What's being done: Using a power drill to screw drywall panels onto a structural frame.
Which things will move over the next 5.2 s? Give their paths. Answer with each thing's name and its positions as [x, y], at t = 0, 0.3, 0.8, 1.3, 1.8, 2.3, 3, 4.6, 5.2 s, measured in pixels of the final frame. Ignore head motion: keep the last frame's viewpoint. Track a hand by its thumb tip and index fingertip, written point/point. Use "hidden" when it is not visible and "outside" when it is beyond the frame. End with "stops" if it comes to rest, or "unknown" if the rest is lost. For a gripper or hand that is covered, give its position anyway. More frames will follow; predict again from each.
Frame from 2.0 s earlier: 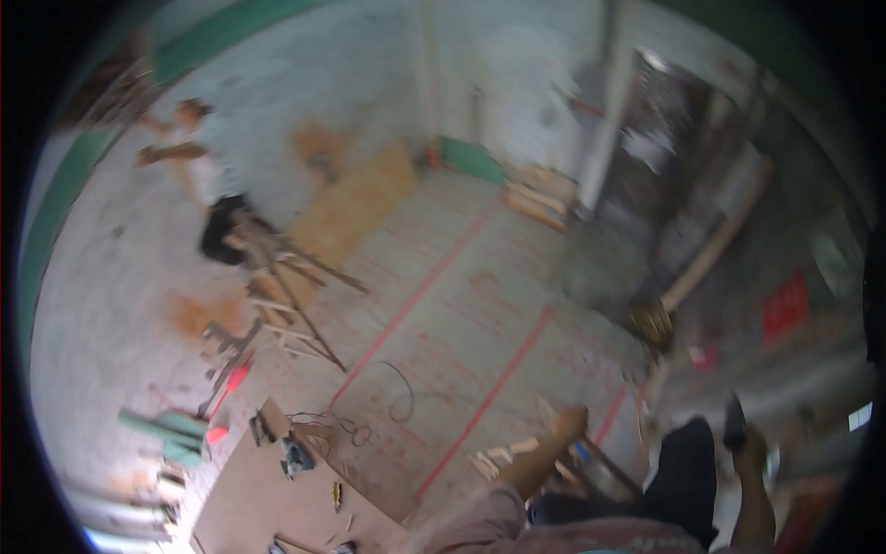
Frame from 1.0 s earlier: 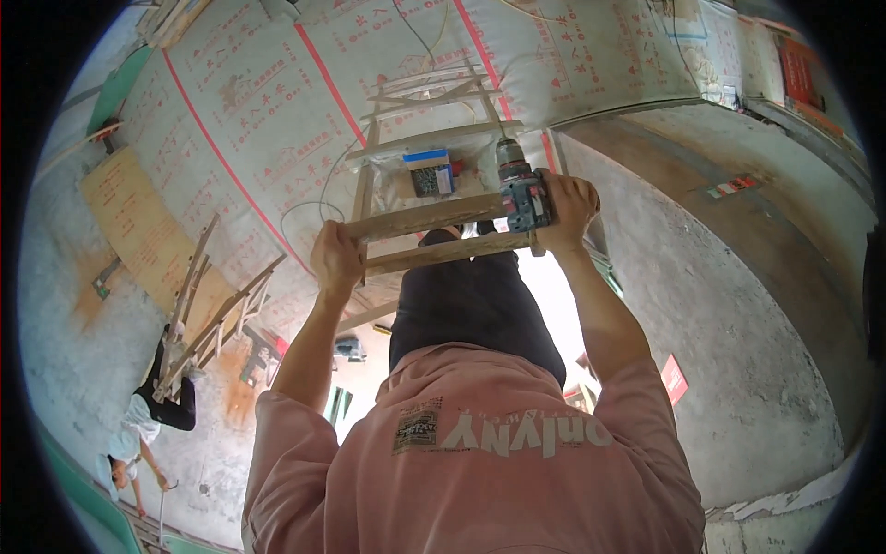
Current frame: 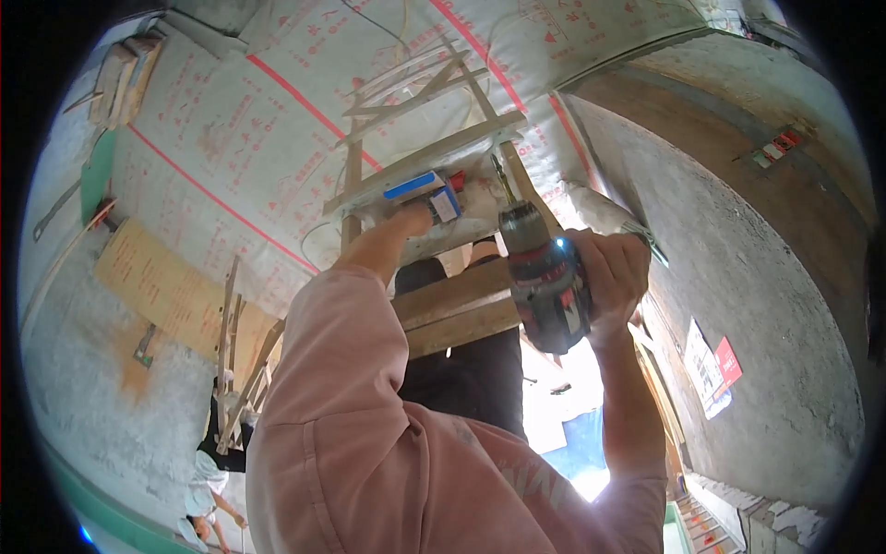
cordless power drill: [545, 281] [554, 285] [558, 288] [554, 279] [554, 278] [557, 279] [559, 278] [579, 148] hidden
left hand: [419, 226]/[416, 225] [465, 221]/[465, 219] [447, 212]/[456, 200] [439, 221]/[450, 209] [438, 215]/[449, 202] [438, 216]/[446, 211] [457, 214]/[461, 219] [351, 265]/[355, 259] [371, 281]/[361, 277]
right hand: [563, 265]/[574, 233] [571, 266]/[584, 237] [570, 267]/[587, 236] [573, 266]/[589, 235] [577, 264]/[589, 233] [570, 265]/[589, 231] [582, 267]/[597, 235] [575, 132]/[587, 109] [539, 149]/[547, 127]

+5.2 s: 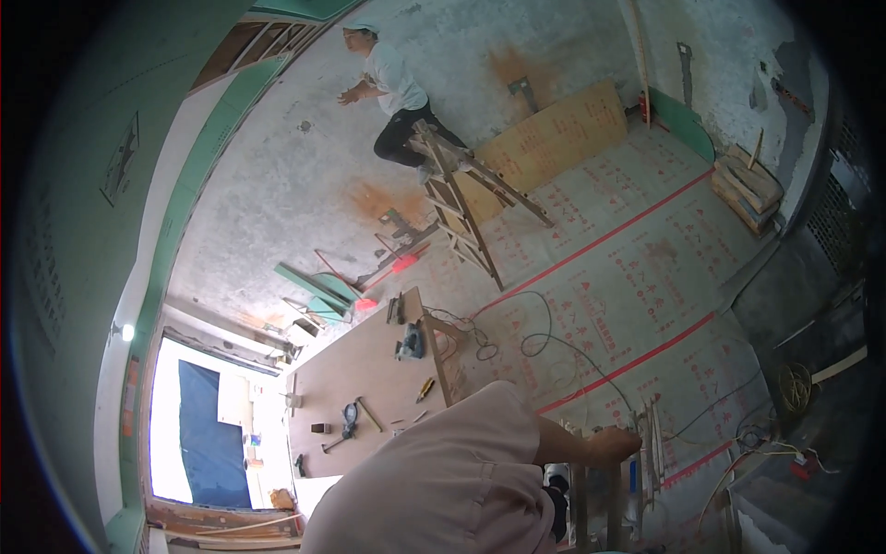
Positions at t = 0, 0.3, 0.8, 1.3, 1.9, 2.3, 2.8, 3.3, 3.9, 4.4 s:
right hand: [637, 538]/[648, 542] [632, 535]/[643, 538] [623, 535]/[632, 540] [619, 532]/[628, 536] [618, 525]/[627, 530] [614, 534]/[621, 540] [612, 550]/outside outside outside outside

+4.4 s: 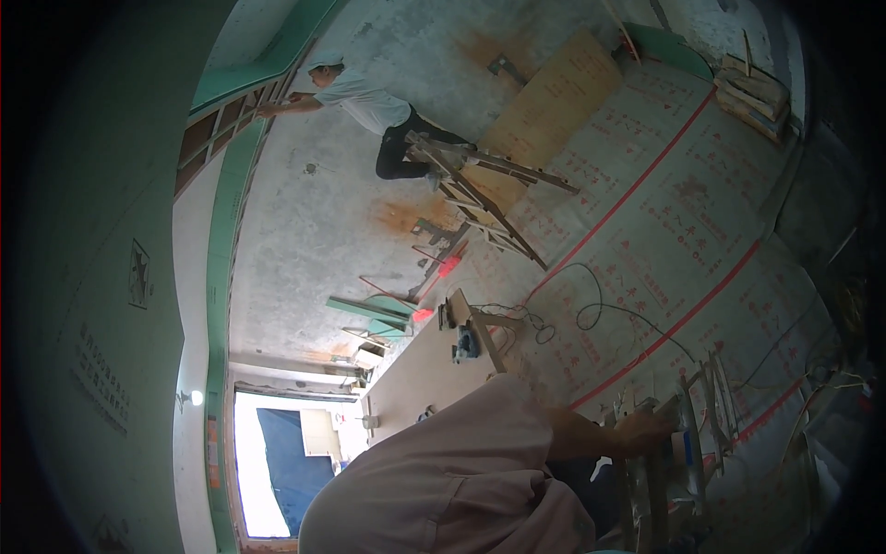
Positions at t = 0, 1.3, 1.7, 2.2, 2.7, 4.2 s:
cordless power drill: hidden hidden hidden hidden [666, 551] outside
left hand: [655, 441]/[663, 432] [659, 435]/[663, 429] [658, 434]/[665, 428] [657, 433]/[666, 424] [657, 436]/[660, 429] outside
right hand: [675, 547]/[687, 548] [686, 536]/[697, 538] [682, 543]/[689, 547] [673, 550]/outside [668, 541]/[687, 547] outside

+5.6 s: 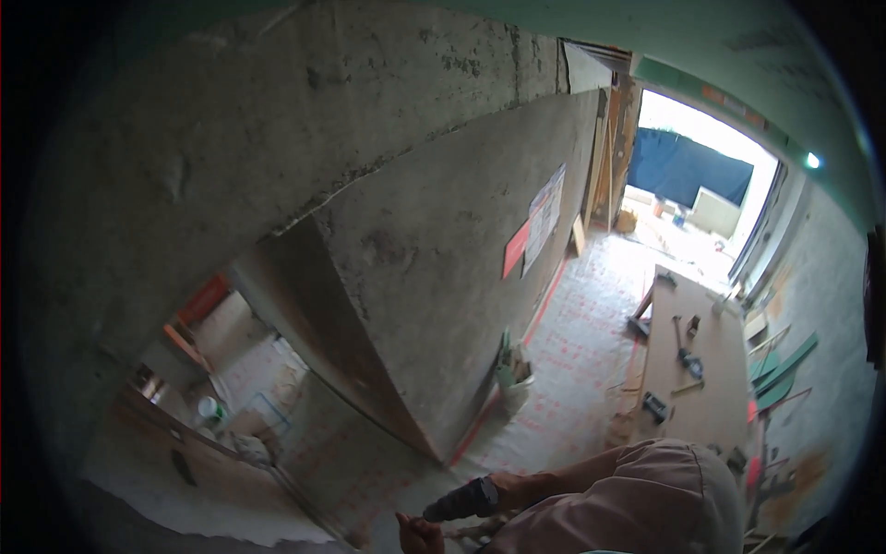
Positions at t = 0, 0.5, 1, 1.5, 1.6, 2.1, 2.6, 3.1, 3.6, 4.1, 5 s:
cordless power drill: [467, 501] [437, 509] [467, 451] [422, 500] [430, 488] [500, 370] [502, 273] [509, 129] [502, 103] stops
drywall screw: hidden hidden hidden [363, 521] [370, 507] [438, 359] [439, 223] [501, 59] [502, 36] stops
left hand: [395, 517]/[415, 525] [370, 523]/[386, 521] [387, 470]/[400, 471] [353, 521]/[364, 522] [362, 506]/[371, 506] [431, 358]/[440, 354] [396, 414]/[415, 421] [422, 434]/[423, 427] [428, 433]/[428, 425] [433, 431]/[446, 425] [426, 435]/[448, 431]
right hand: [480, 515]/[467, 508] [450, 523]/[444, 513] [482, 463]/[476, 454] [440, 503]/[428, 496] [446, 491]/[434, 484] [506, 386]/[497, 373] [493, 283]/[479, 277] [510, 127]/[492, 118] [502, 95]/[488, 87] [497, 94]/[481, 85] [497, 93]/[481, 84]

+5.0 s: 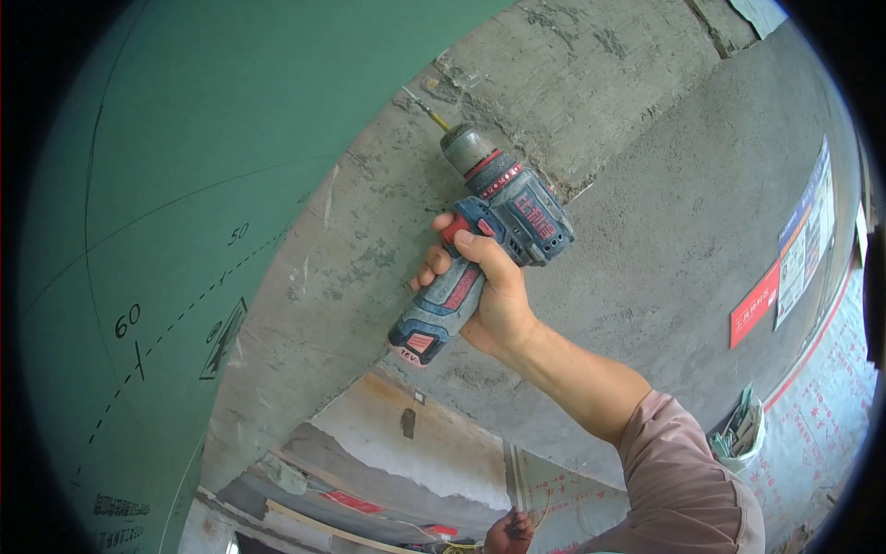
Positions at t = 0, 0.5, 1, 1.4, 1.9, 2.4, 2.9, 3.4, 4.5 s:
cordless power drill: [491, 226] [487, 218] [472, 195] [498, 327] [521, 488] [530, 485] [506, 470] [390, 347] [362, 325]
handful of black screws: [519, 525] [510, 529] [509, 535] [490, 531] [459, 501] [469, 487] [453, 484] [455, 550] [469, 550]
drywall screw: hidden hidden hidden hidden [451, 481] [461, 469] [428, 447] [306, 248] [290, 228]
left hand: [500, 508]/[513, 517] [503, 517]/[514, 511] [497, 526]/[507, 519] [476, 516]/[483, 515] [438, 483]/[443, 484] [445, 461]/[460, 470] [430, 465]/[443, 468] [445, 537]/[448, 535] [458, 543]/[464, 536]
right hand: [462, 236]/[440, 225] [453, 229]/[441, 224] [442, 209]/[425, 200] [476, 357]/[459, 343] [515, 518]/[510, 508] [525, 515]/[520, 506] [496, 495]/[494, 480] [364, 366]/[352, 351] [332, 342]/[326, 333]

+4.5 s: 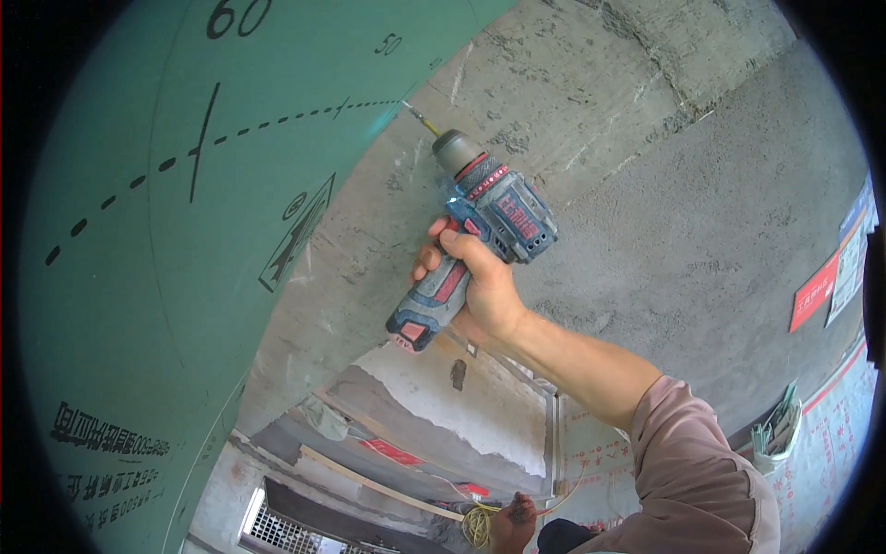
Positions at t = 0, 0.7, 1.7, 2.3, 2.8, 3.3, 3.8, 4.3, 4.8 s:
cordless power drill: [482, 222] [481, 210] [554, 405] [539, 458] [488, 443] [396, 325] [388, 319] [383, 315] [384, 305]
handful of black screws: [521, 511] [534, 511] [491, 490] [477, 476] hidden hidden hidden hidden hidden
drywall screw: hidden hidden hidden [470, 453] [416, 438] [324, 245] [318, 231] stops
left hand: [510, 502]/[517, 495] [519, 500]/[528, 499] [475, 470]/[480, 471] [460, 450]/[467, 456] [409, 447]/[422, 445] [482, 531]/[490, 531] [472, 533]/[480, 531] stops
right hand: [443, 238]/[434, 230] [442, 230]/[433, 214] [531, 440]/[522, 426] [537, 488]/[534, 472] [482, 467]/[476, 450] [375, 344]/[363, 332] [361, 336]/[351, 323] [351, 329]/[348, 321] [350, 323]/[347, 313]

